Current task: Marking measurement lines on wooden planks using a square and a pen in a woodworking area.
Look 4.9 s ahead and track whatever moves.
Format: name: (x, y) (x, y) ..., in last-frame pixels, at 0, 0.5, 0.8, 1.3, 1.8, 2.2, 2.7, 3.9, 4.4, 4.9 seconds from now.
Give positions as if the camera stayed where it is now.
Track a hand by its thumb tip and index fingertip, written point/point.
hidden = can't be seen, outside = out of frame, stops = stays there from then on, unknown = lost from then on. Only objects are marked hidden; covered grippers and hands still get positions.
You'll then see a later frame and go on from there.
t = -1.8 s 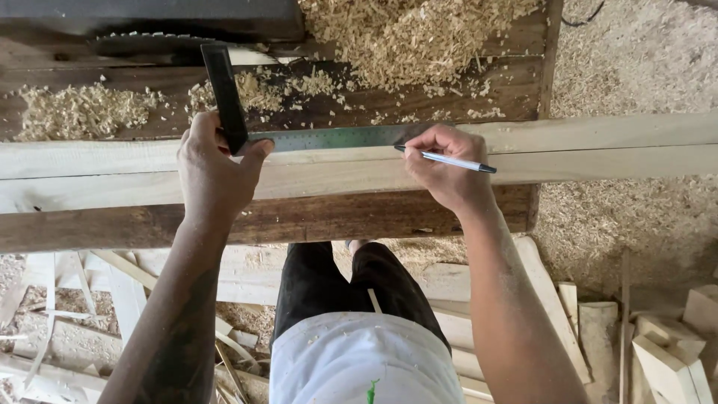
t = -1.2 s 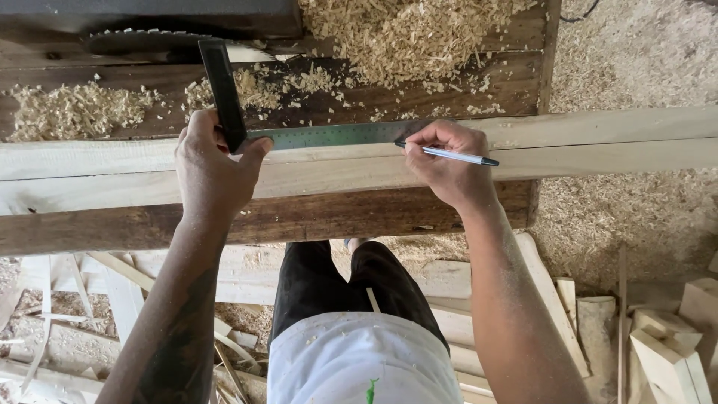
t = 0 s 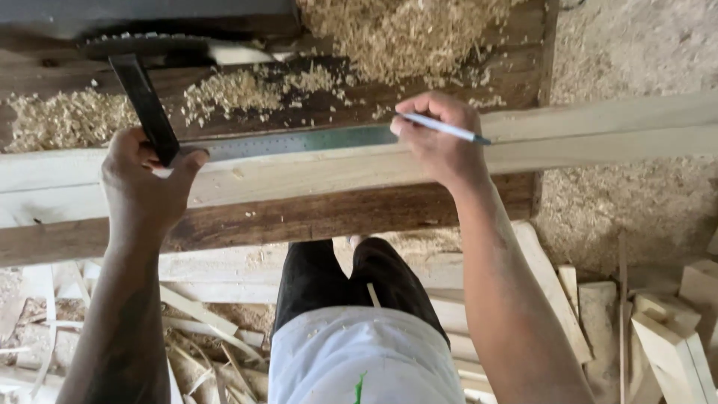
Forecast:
metal try square with black handle: (260, 145) (262, 147) (259, 144) (246, 146) (231, 148) (221, 147) (216, 147) (129, 153) (123, 153) (121, 150)
white pen with black tips: (442, 127) (436, 129) (435, 129) (432, 131) (285, 176) (287, 173) (281, 173) (317, 144) stops
left hand: (198, 159)/(164, 150) (201, 157)/(169, 149) (201, 155)/(169, 148) (199, 154)/(169, 145) (190, 159)/(157, 142) (188, 155)/(148, 133) (185, 156)/(142, 134) (73, 160)/(31, 145) stops
right hand: (393, 121)/(398, 114) (392, 119)/(400, 112) (391, 117)/(399, 111) (388, 118)/(394, 111) (244, 171)/(252, 172) (247, 161)/(253, 165) (240, 161)/(247, 164) (273, 128)/(276, 125) (267, 130)/(274, 125) (265, 129)/(272, 123)

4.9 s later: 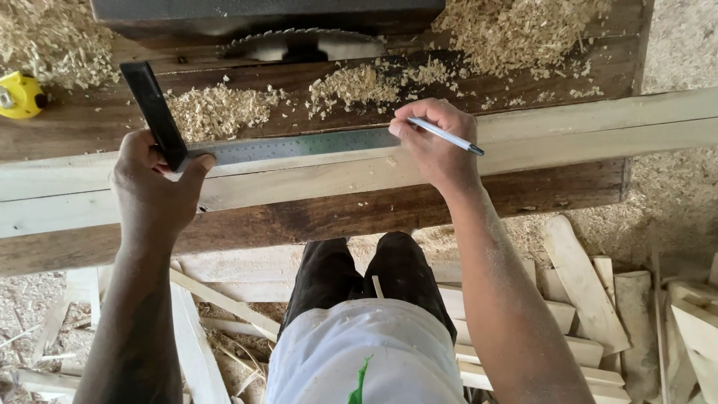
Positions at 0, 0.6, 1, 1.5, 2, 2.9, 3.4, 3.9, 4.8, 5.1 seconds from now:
metal try square with black handle: (259, 149) (255, 149) (252, 148) (253, 148) (247, 146) (227, 149) (221, 146) (188, 155) (175, 160) (176, 160)
white pen with black tips: (442, 134) (397, 166) (394, 160) (397, 161) (471, 125) (412, 133) (407, 130) (329, 175) (241, 186) (243, 187)
left hand: (207, 157)/(175, 147) (211, 160)/(179, 148) (210, 159)/(175, 148) (213, 159)/(175, 145) (198, 159)/(167, 148) (173, 158)/(139, 151) (169, 159)/(135, 152) (142, 165)/(97, 150) (142, 167)/(98, 147) (144, 168)/(98, 144)
right hand: (392, 123)/(399, 116) (362, 154)/(363, 156) (358, 153)/(359, 155) (360, 151)/(360, 155) (433, 98)/(426, 97) (366, 125)/(370, 122) (362, 125)/(366, 121) (285, 146)/(289, 150) (201, 175)/(207, 175) (200, 176)/(208, 174)

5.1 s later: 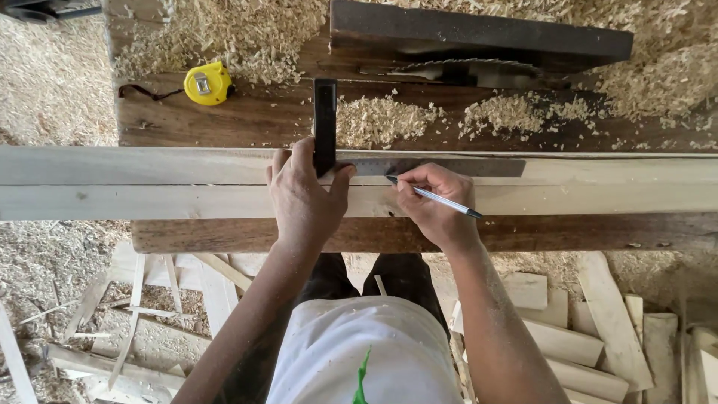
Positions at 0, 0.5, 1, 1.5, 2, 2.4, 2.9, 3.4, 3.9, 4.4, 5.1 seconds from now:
metal try square with black handle: (381, 167) (383, 165) (292, 158) (275, 157) (276, 156) (279, 155) (280, 153) (279, 155) (270, 157) (271, 159) (263, 161)
white pen with black tips: (436, 199) (464, 194) (465, 179) (454, 174) (454, 172) (455, 172) (456, 172) (463, 176) (403, 194) (403, 192) (446, 184)
left hand: (349, 171)/(320, 146) (350, 172)/(324, 151) (237, 161)/(209, 143) (220, 161)/(189, 142) (222, 162)/(191, 143) (223, 161)/(193, 144) (224, 160)/(192, 146) (223, 161)/(192, 145) (224, 163)/(191, 145) (225, 164)/(192, 143) (213, 166)/(178, 144)
right hand: (397, 184)/(399, 183) (419, 179)/(416, 181) (430, 155)/(434, 151) (414, 158)/(418, 152) (415, 157)/(418, 149) (415, 154)/(418, 149) (415, 154)/(418, 149) (423, 152)/(423, 146) (369, 182)/(368, 184) (369, 180)/(367, 180) (408, 154)/(404, 149)

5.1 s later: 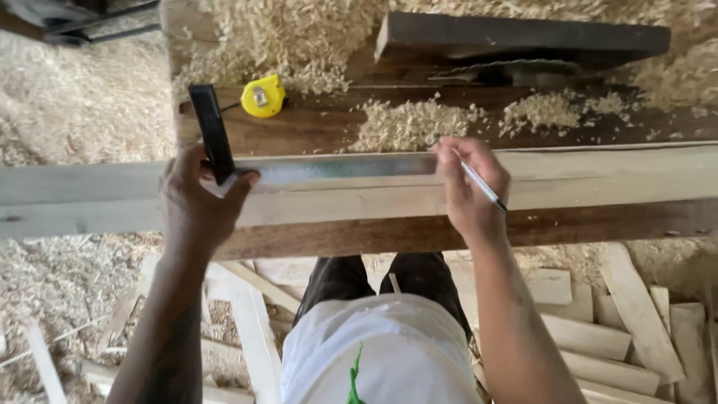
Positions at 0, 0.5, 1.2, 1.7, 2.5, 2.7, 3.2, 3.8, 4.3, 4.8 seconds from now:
metal try square with black handle: (297, 168) (252, 171) (249, 173) (251, 166) (251, 166) (250, 168) (243, 167) (237, 170) (244, 168) (101, 179)
white pen with black tips: (478, 180) (427, 172) (426, 173) (428, 169) (438, 165) (439, 167) (300, 199) (293, 196) (316, 190) (302, 184)
left hand: (249, 176)/(216, 157) (197, 179)/(165, 166) (195, 178)/(162, 166) (197, 177)/(166, 162) (203, 177)/(164, 163) (201, 178)/(164, 163) (207, 176)/(166, 157) (203, 177)/(160, 150) (208, 177)/(169, 157) (51, 186)/(8, 168)
right hand: (438, 152)/(433, 147) (390, 164)/(394, 154) (387, 161)/(393, 156) (392, 163)/(396, 156) (398, 156)/(402, 148) (398, 158)/(403, 149) (265, 190)/(268, 187) (253, 186)/(256, 183) (275, 177)/(274, 179) (264, 162)/(268, 159)

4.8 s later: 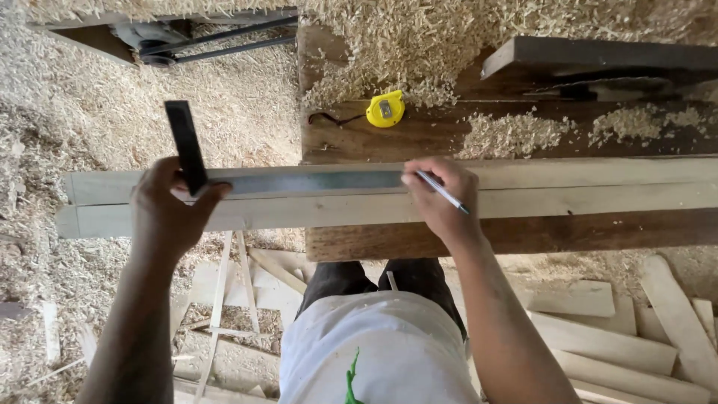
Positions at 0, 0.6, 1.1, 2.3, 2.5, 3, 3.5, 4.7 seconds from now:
metal try square with black handle: (275, 182) (262, 179) (260, 178) (256, 180) (258, 179) (258, 180) (259, 179) (204, 183)
white pen with black tips: (441, 191) (431, 183) (428, 185) (381, 200) (380, 198) (379, 199) (403, 185) (365, 174)
left hand: (227, 187)/(200, 171) (211, 183)/(186, 168) (209, 183)/(185, 169) (212, 185)/(185, 169) (213, 184)/(184, 166) (214, 186)/(183, 169) (214, 184)/(184, 165) (159, 189)/(128, 173)
right hand: (406, 172)/(411, 169) (390, 174)/(396, 168) (389, 174)/(395, 167) (348, 193)/(349, 189) (347, 193)/(349, 190) (346, 193)/(348, 189) (365, 176)/(361, 176) (328, 174)/(329, 163)

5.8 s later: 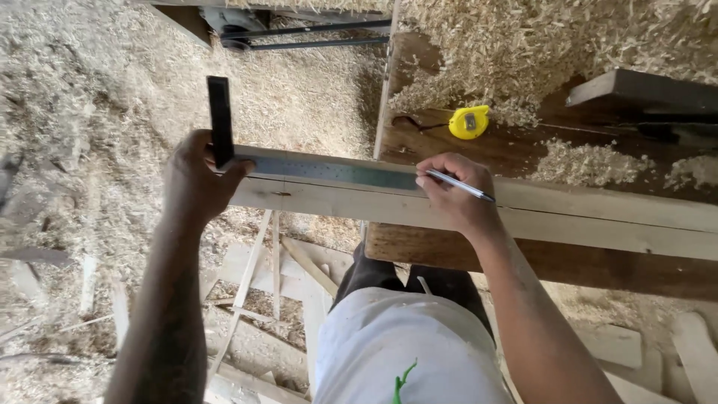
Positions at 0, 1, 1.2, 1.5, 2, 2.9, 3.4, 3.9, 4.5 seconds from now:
metal try square with black handle: (297, 168) (306, 198) (380, 219) (475, 240) (484, 234) (480, 231) (477, 239) (474, 247) (464, 250)
white pen with black tips: (458, 184) (474, 222) (474, 295) (489, 348) (494, 326) (534, 252) hidden hidden (597, 210)
left hand: (250, 166)/(224, 148) (246, 160)/(246, 165) (336, 163)/(337, 175) (458, 246)/(446, 204) (450, 266)/(481, 201) (443, 257)/(482, 195) (402, 208)/(418, 146) (417, 235)/(431, 167) (428, 275)/(463, 213)
right hand: (421, 179)/(424, 169) (446, 197)/(445, 182) (445, 272)/(460, 243) (466, 310)/(452, 317) (494, 301)/(462, 295) (519, 235)/(521, 218) (433, 200)/(429, 187) (451, 298)/(445, 292) (578, 197)/(554, 187)

